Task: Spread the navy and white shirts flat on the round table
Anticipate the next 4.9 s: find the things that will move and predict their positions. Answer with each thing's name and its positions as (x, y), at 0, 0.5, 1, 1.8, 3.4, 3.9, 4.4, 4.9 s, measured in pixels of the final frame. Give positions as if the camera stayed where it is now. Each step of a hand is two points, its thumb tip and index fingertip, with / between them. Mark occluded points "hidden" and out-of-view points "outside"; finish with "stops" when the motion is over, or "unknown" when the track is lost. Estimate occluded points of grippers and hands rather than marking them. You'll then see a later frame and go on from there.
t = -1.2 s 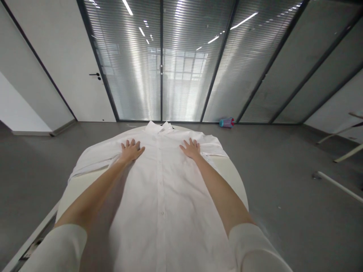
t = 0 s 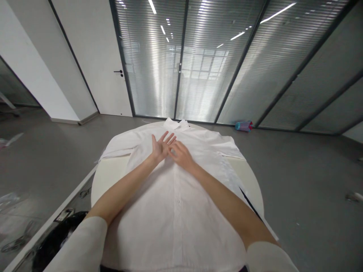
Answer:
white button-up shirt: (177, 180) (175, 182) (175, 180) (176, 175) stops
left hand: (152, 134)/(168, 131) (156, 140)/(167, 139) (154, 139)/(166, 137) (142, 140)/(137, 136) (142, 140)/(137, 136) (142, 140)/(138, 136) (142, 140)/(138, 136) (179, 143)/(179, 137)
right hand: (169, 150)/(168, 149) (162, 165)/(156, 161) (163, 160)/(160, 159) (228, 146)/(229, 144) (214, 134)/(217, 131) (234, 147)/(238, 150) (230, 143)/(233, 141) (216, 143)/(219, 141)

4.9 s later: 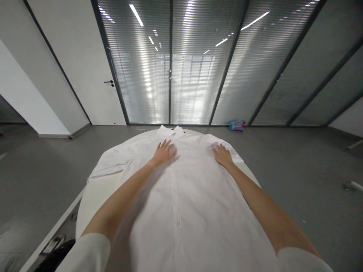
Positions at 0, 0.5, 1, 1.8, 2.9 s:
left hand: (175, 152)/(173, 145) (179, 158)/(177, 152) (197, 221)/(203, 197) outside/(192, 241) (136, 160)/(135, 152)
right hand: (213, 148)/(216, 146) (214, 155)/(217, 150) (215, 154)/(217, 150) (195, 165)/(197, 157) (196, 166)/(196, 158)

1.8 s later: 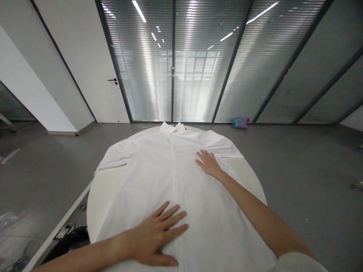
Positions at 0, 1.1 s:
left hand: (173, 267)/(190, 226) (139, 155)/(138, 147)

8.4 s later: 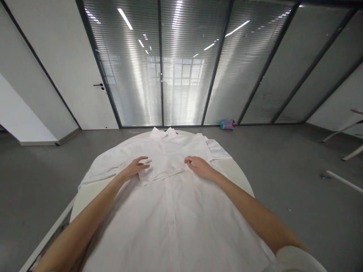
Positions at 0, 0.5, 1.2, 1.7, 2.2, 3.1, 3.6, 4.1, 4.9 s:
left hand: (152, 164)/(149, 159) (149, 172)/(149, 166) (130, 186)/(131, 183) (129, 196)/(129, 193) (127, 199)/(126, 196) (127, 201)/(126, 198) (126, 198)/(124, 193) (158, 181)/(161, 172) unknown
right hand: (188, 164)/(184, 163) (185, 171)/(184, 164) (206, 158)/(204, 151) (206, 157)/(205, 155) (206, 157)/(205, 155) (206, 157)/(204, 155) (205, 158)/(204, 155) (204, 148)/(201, 144) (182, 143)/(189, 139)

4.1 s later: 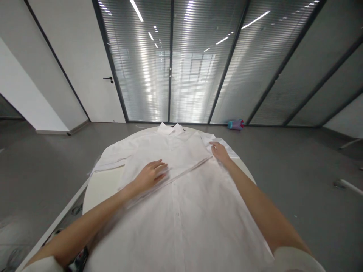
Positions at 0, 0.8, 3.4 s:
right hand: (211, 146)/(208, 142) (189, 140)/(196, 136) (193, 152)/(191, 147)

